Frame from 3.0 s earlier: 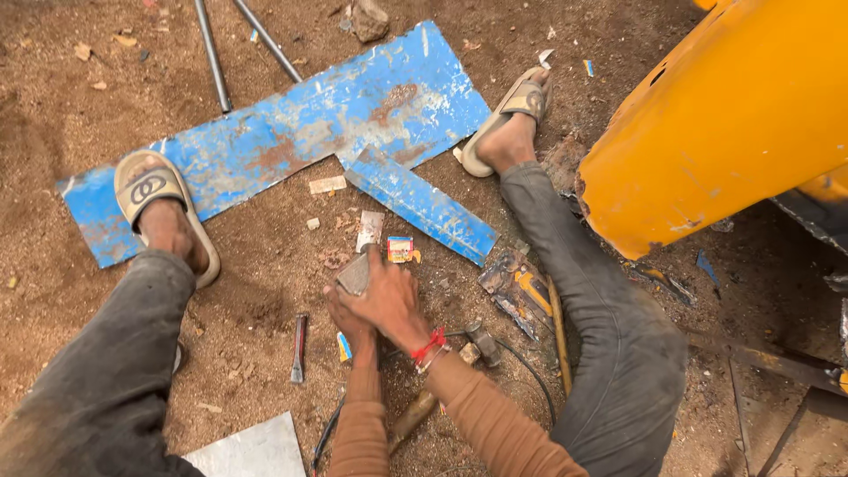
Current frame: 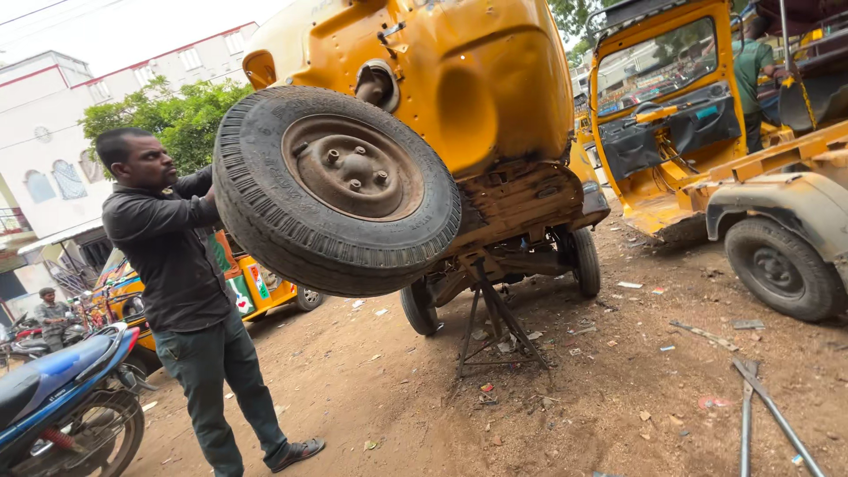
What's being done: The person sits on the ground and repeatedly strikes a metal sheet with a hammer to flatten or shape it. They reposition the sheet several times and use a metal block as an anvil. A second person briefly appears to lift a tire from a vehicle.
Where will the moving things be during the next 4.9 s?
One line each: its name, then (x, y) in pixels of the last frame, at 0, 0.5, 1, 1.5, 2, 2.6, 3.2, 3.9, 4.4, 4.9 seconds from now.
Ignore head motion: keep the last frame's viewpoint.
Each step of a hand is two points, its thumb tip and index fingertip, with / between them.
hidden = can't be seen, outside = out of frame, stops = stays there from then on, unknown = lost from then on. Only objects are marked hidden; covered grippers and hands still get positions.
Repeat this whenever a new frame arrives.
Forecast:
left hand: (191, 166)/(217, 164) (501, 391)/(502, 394) outside outside outside outside outside outside outside outside
right hand: (584, 454)/(588, 451) outside/(627, 476) outside outside outside outside outside outside outside outside

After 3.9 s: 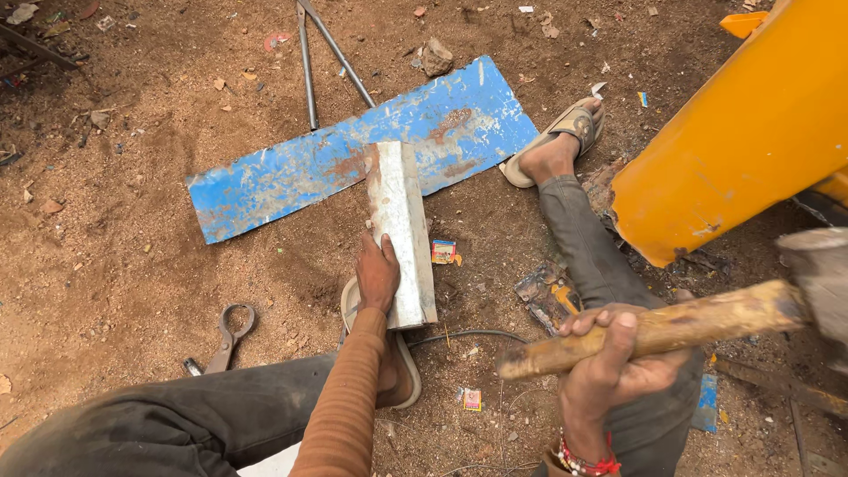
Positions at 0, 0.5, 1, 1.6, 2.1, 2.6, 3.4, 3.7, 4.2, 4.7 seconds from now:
narrow blue and silver metal strip: (400, 235) (397, 231) (397, 256) (401, 272) (401, 277) (403, 276) (400, 280) (401, 269) stops
wooden-handled hammer: (696, 325) (522, 329) (461, 353) (452, 348) (452, 340) (567, 314) (509, 328) (531, 346) (704, 339) (518, 344)
left hand: (386, 237)/(373, 237) (382, 242)/(373, 246) (383, 264)/(365, 252) (380, 206)/(369, 232) (378, 215)/(378, 249) (378, 215)/(376, 248) (371, 220)/(369, 252) (372, 212)/(369, 244) (372, 202)/(366, 234) (369, 216)/(364, 244)
right hand: (595, 318)/(647, 298) (501, 334)/(510, 320) (446, 361)/(461, 328) (440, 366)/(462, 322) (440, 356)/(472, 311) (516, 334)/(531, 311) (492, 343)/(511, 315) (521, 352)/(528, 330) (653, 353)/(669, 333) (509, 348)/(515, 333)

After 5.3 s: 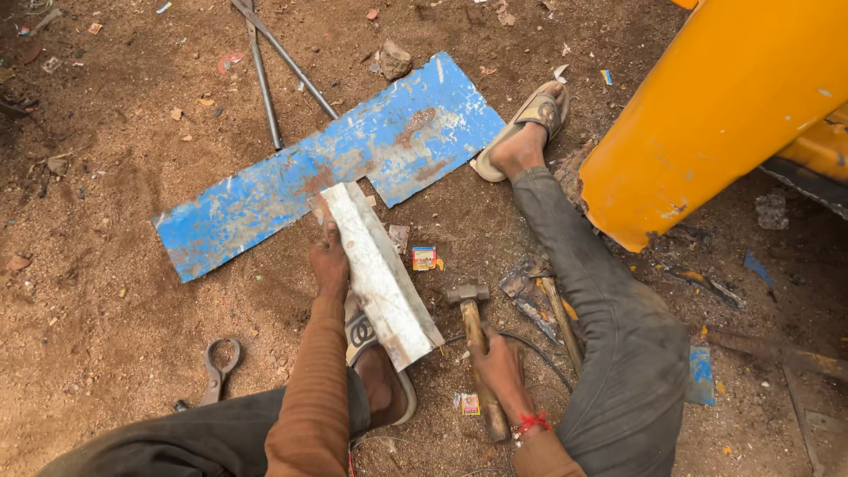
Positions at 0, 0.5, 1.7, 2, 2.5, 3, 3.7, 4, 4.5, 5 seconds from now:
narrow blue and silver metal strip: (379, 274) (387, 281) (351, 275) (339, 281) (339, 283) (347, 296) (353, 281) (360, 282) (364, 279) (366, 287)
wooden-handled hammer: (481, 356) (478, 355) (481, 364) (476, 356) (463, 332) (367, 361) (376, 364) (432, 338) (519, 372) (448, 359)
left hand: (333, 226)/(345, 254) (341, 226)/(365, 249) (316, 298)/(318, 290) (308, 308)/(315, 284) (312, 307)/(316, 293) (318, 306)/(324, 292) (335, 300)/(339, 290) (334, 300)/(336, 292) (334, 294)/(336, 289) (342, 290)/(344, 289)
right hand: (474, 345)/(483, 326) (416, 355)/(416, 332) (467, 357)/(485, 336) (455, 350)/(466, 345) (442, 341)/(449, 315) (360, 372)/(360, 303) (376, 410)/(381, 331) (377, 382)/(400, 334) (394, 442)/(416, 383) (413, 419)/(452, 315)

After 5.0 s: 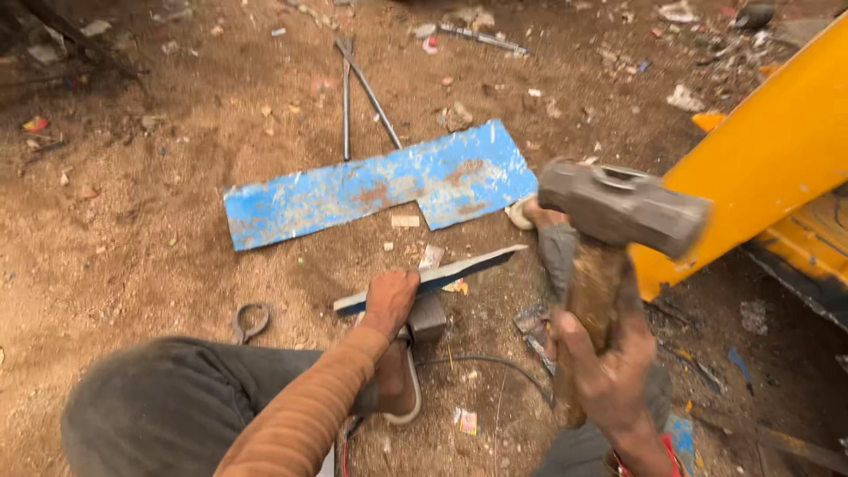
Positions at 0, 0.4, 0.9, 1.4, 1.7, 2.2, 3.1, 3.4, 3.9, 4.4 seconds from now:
narrow blue and silver metal strip: (431, 278) (435, 276) (432, 285) (434, 275) (441, 278) (432, 278) (442, 286) (435, 277) (412, 276) (373, 247)
wooden-handled hammer: (596, 282) (500, 318) (529, 342) (525, 351) (560, 352) (483, 331) (608, 317) (470, 338) (556, 344) (482, 345)
left hand: (411, 276)/(411, 276) (413, 276)/(414, 271) (398, 299)/(406, 278) (388, 306)/(394, 283) (387, 298)/(393, 284) (393, 293)/(398, 287) (399, 286)/(401, 286) (397, 284)/(398, 284) (355, 286)/(360, 283) (330, 294)/(329, 271)
right hand: (569, 314)/(608, 253) (495, 320)/(515, 284) (511, 358)/(534, 309) (506, 365)/(532, 315) (538, 375)/(572, 325) (480, 327)/(498, 287) (561, 353)/(579, 322) (471, 340)/(485, 314) (522, 368)/(539, 339) (473, 346)/(484, 306)

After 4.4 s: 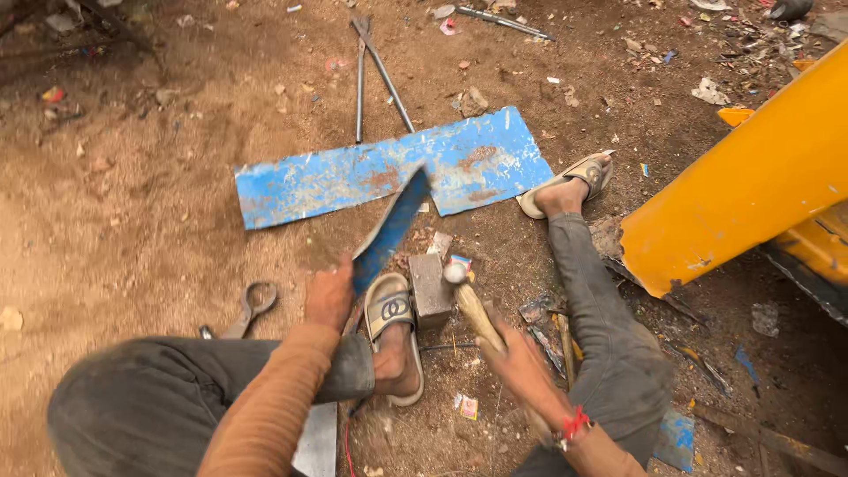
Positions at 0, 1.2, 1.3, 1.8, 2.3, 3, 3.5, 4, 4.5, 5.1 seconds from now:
narrow blue and silver metal strip: (384, 238) (418, 284) (419, 287) (412, 284) (372, 267) (400, 280) (399, 288) (412, 290) (415, 319) (411, 284)
wooden-handled hammer: (490, 338) (572, 299) (654, 298) (577, 325) (507, 370) (515, 359) (502, 340) (625, 320) (566, 300) (731, 342)
left hand: (340, 283)/(340, 261) (354, 292)/(363, 284) (352, 292)/(362, 284) (344, 295)/(354, 283) (327, 285)/(332, 276) (337, 303)/(356, 281) (338, 305)/(360, 280) (339, 302)/(358, 284) (352, 310)/(365, 304) (341, 296)/(361, 277)
right hand: (482, 339)/(494, 299) (553, 334)/(581, 279) (588, 336)/(614, 292) (559, 355)/(593, 295) (497, 376)/(508, 338) (503, 374)/(528, 330) (488, 349)/(509, 302) (574, 357)/(612, 303) (547, 343)/(576, 285) (661, 369)/(714, 337)

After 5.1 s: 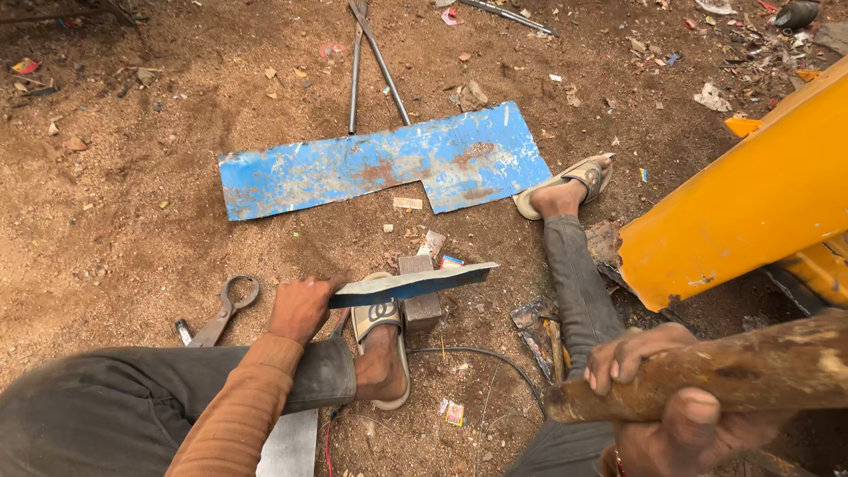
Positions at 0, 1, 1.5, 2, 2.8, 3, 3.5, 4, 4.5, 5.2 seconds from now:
narrow blue and silver metal strip: (398, 285) (418, 288) (391, 281) (400, 278) (415, 283) (417, 279) (420, 278) (397, 271) (367, 283) (337, 287)
wooden-handled hammer: (742, 371) (573, 323) (499, 333) (647, 332) (708, 391) (613, 346) (698, 409) (475, 375) (573, 373) (495, 337)
left hand: (323, 296)/(345, 277) (342, 289)/(354, 284) (334, 289)/(347, 277) (330, 290)/(347, 274) (351, 295)/(363, 287) (351, 295)/(362, 287) (353, 292)/(366, 282) (326, 286)/(342, 275) (290, 296)/(312, 279) (265, 299)/(281, 283)
right hand: (665, 398)/(723, 364) (544, 347)/(551, 316) (502, 346)/(506, 324) (616, 369)/(596, 326) (624, 432)/(611, 372) (537, 357)/(537, 339) (598, 429)/(580, 387) (463, 398)/(465, 399) (549, 400)/(543, 376) (472, 323)/(481, 320)

